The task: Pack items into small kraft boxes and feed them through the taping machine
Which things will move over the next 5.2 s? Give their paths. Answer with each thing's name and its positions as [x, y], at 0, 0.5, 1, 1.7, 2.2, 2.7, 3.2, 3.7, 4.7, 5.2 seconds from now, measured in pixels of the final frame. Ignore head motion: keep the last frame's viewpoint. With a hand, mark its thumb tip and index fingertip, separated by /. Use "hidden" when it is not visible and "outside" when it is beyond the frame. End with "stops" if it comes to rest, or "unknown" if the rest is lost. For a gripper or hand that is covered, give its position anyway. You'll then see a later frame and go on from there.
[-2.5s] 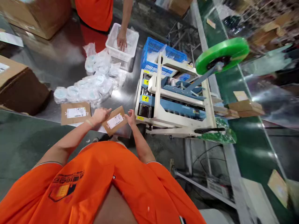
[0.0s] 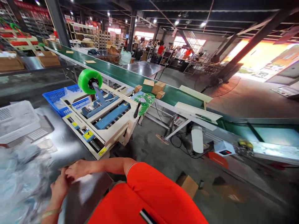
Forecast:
small kraft box with white label: [67, 171] [58, 180] [32, 223] [48, 209] [58, 197] [63, 186] [62, 192] [59, 194] [77, 130] hidden
round blue-white item in plastic bag: hidden hidden hidden [36, 175] [54, 179] [71, 182] [68, 186] [70, 186] hidden hidden
right hand: [67, 179]/[68, 176] [71, 179]/[67, 166] [9, 207]/[7, 213] [45, 182]/[35, 188] unknown

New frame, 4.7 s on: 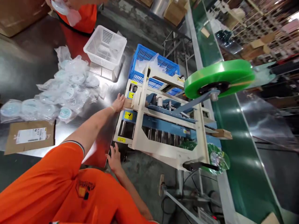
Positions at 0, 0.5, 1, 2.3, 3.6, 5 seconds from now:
small kraft box with white label: [128, 103] hidden hidden [216, 148] stops
small kraft box with white label: [31, 136] [26, 137] [40, 137] [75, 139] [55, 137] [80, 129]
round blue-white item in plastic bag: hidden hidden hidden hidden [63, 114] [80, 129]
left hand: [128, 107]/[127, 98] [51, 128]/[44, 123] [26, 142]/[21, 140] [74, 124]/[71, 120] [53, 144]/[45, 130] [78, 137]/[81, 133]
right hand: [106, 155]/[107, 146] [86, 138]/[83, 137] [54, 136]/[57, 131] [71, 137]/[73, 138] [57, 122]/[56, 123] [86, 126]/[85, 125]

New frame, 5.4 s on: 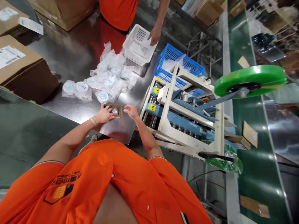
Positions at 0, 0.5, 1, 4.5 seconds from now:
stack of flat labeled kraft boxes: [22, 68] [22, 68] [22, 68] [57, 95]
left hand: [114, 117]/[117, 115] [107, 110]/[108, 106] [108, 108]/[108, 106] [56, 107]/[40, 106]
right hand: [123, 111]/[124, 110] [116, 116]/[115, 117] [116, 112]/[115, 105] [80, 88]/[79, 82]

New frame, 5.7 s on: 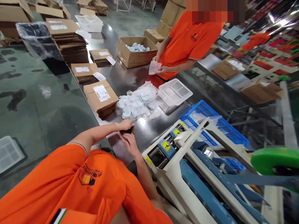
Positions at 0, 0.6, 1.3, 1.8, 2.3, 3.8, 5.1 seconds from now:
small kraft box with white label: [128, 131] [123, 130] [127, 126] [130, 125] [126, 122] [130, 127] [130, 125]
round blue-white item in plastic bag: hidden hidden hidden hidden [145, 110] [129, 131] [129, 128]
left hand: [135, 124]/[131, 128] [130, 129]/[134, 127] [122, 134]/[121, 134] [127, 127]/[121, 120] [119, 131]/[124, 121] [127, 134]/[127, 131] [125, 124]/[128, 122]
right hand: [123, 141]/[120, 137] [123, 139]/[123, 141] [128, 132]/[134, 127] [125, 133]/[133, 128] [137, 111]/[137, 112] [134, 130]/[132, 129] [130, 133]/[130, 125]

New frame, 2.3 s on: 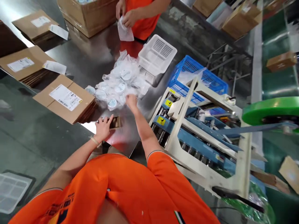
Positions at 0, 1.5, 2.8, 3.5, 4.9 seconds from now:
small kraft box with white label: [114, 123] [120, 125] [119, 125] [157, 106] hidden
round blue-white item in plastic bag: [130, 95] [121, 125] [120, 121] hidden hidden
left hand: [111, 128]/[112, 115] [120, 128]/[120, 125] [114, 119]/[117, 114] [147, 111]/[147, 100] [104, 121]/[99, 112]
right hand: [122, 99]/[122, 99] [126, 122]/[123, 121] [123, 125]/[121, 117] [128, 128]/[131, 124] [131, 115]/[130, 114]

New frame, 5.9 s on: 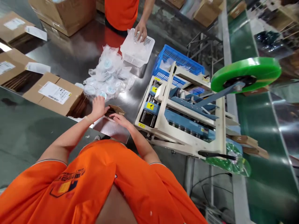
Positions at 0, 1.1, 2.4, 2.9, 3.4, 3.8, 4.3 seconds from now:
small kraft box with white label: [114, 113] [104, 109] [117, 111] [117, 112] [114, 112] [115, 112] [140, 96]
left hand: [112, 108]/[109, 101] [107, 116]/[97, 106] [117, 116]/[116, 115] [116, 117]/[117, 111] [114, 113]/[112, 107] [116, 115]/[111, 106] [139, 100]/[137, 92]
right hand: [110, 117]/[108, 117] [109, 112]/[109, 109] unknown

